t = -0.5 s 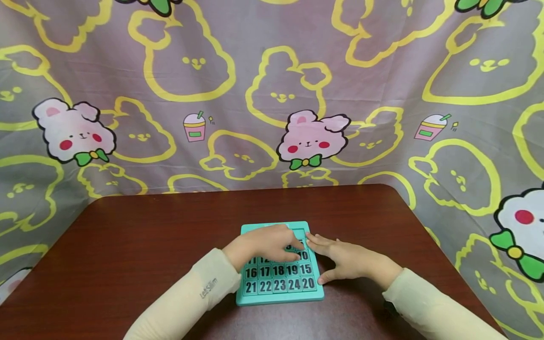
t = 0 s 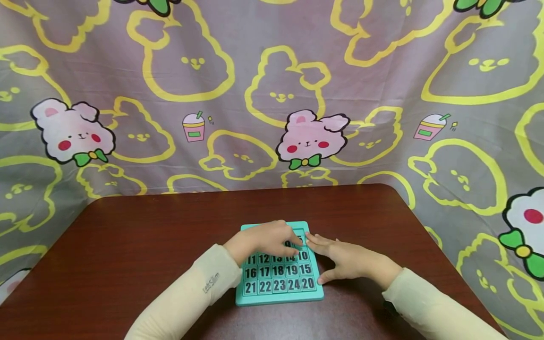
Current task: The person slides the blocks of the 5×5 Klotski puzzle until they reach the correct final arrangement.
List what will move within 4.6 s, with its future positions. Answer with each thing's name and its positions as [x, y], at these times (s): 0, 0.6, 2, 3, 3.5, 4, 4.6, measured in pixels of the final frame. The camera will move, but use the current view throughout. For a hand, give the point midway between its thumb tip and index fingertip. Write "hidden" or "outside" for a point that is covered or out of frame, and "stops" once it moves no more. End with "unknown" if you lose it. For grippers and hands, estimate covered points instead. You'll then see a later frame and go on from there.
teal number 10 tile: [303, 256] [303, 256] [302, 253] [300, 244] stops
teal number 15 tile: [305, 269] [305, 269] [305, 269] [305, 269] [306, 269] [306, 266] [302, 256]
left hand: [302, 251] [300, 244] [302, 267] [297, 264] [305, 285] [304, 286] [301, 272]

